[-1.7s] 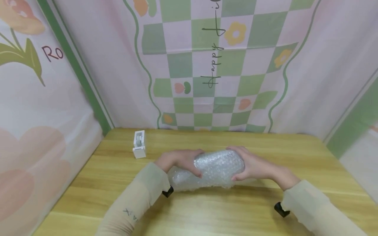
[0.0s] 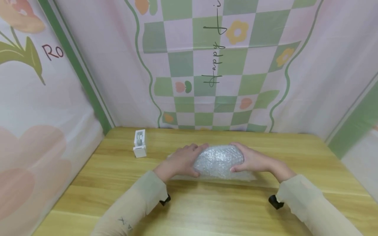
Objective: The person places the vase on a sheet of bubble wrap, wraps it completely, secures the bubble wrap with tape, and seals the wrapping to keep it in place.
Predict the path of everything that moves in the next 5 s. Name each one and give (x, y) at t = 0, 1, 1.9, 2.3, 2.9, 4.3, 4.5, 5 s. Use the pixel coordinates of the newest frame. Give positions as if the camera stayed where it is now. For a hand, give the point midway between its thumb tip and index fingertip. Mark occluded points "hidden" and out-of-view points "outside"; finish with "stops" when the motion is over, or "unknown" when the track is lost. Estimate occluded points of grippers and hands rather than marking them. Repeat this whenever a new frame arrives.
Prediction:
right hand: (238, 156) (239, 155) (235, 163) (237, 164) (236, 164) (230, 166) (228, 169) (223, 170)

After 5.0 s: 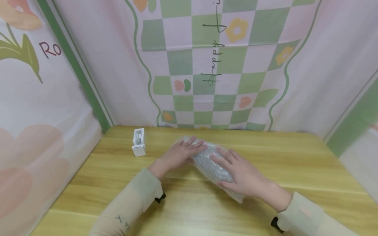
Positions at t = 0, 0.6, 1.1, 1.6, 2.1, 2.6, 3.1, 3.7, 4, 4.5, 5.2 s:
left hand: (208, 154) (206, 153) (194, 147) (162, 137) (143, 139) (143, 144) (147, 145) (146, 145) (146, 146) (147, 146) (146, 143)

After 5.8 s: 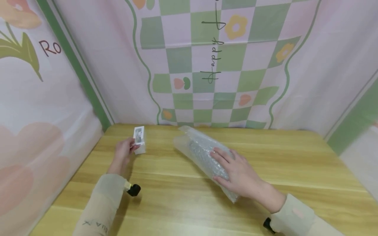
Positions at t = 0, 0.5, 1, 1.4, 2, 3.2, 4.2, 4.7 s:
strip of clear tape: (138, 144) (138, 146) (137, 149) (138, 150) (139, 151) (168, 148) (192, 140) (191, 143)
left hand: (144, 140) (143, 145) (145, 148) (145, 151) (146, 152) (177, 148) (203, 139) (201, 145)

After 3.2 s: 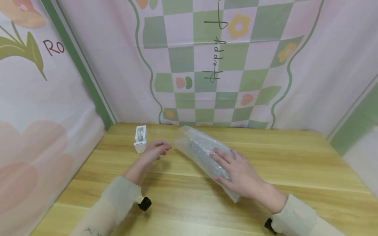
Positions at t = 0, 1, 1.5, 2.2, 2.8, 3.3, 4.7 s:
strip of clear tape: (169, 147) (194, 139) (193, 142) (192, 144) (191, 143) (193, 144) (192, 147)
left hand: (179, 147) (205, 138) (202, 144) (202, 144) (200, 142) (201, 144) (198, 149)

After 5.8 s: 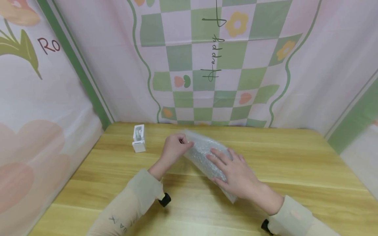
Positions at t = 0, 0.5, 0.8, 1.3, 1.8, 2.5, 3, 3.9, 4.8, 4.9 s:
strip of clear tape: (191, 144) (192, 148) (193, 148) (188, 140) (189, 139) (186, 145) (187, 146) (188, 148) (186, 149) (186, 150)

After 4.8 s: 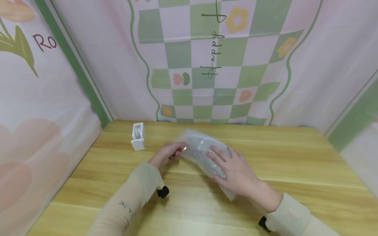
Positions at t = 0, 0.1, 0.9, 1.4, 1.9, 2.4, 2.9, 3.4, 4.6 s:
left hand: (193, 147) (193, 148) (192, 149) (188, 139) (196, 140) (200, 142) (201, 142) (201, 146) (172, 141)

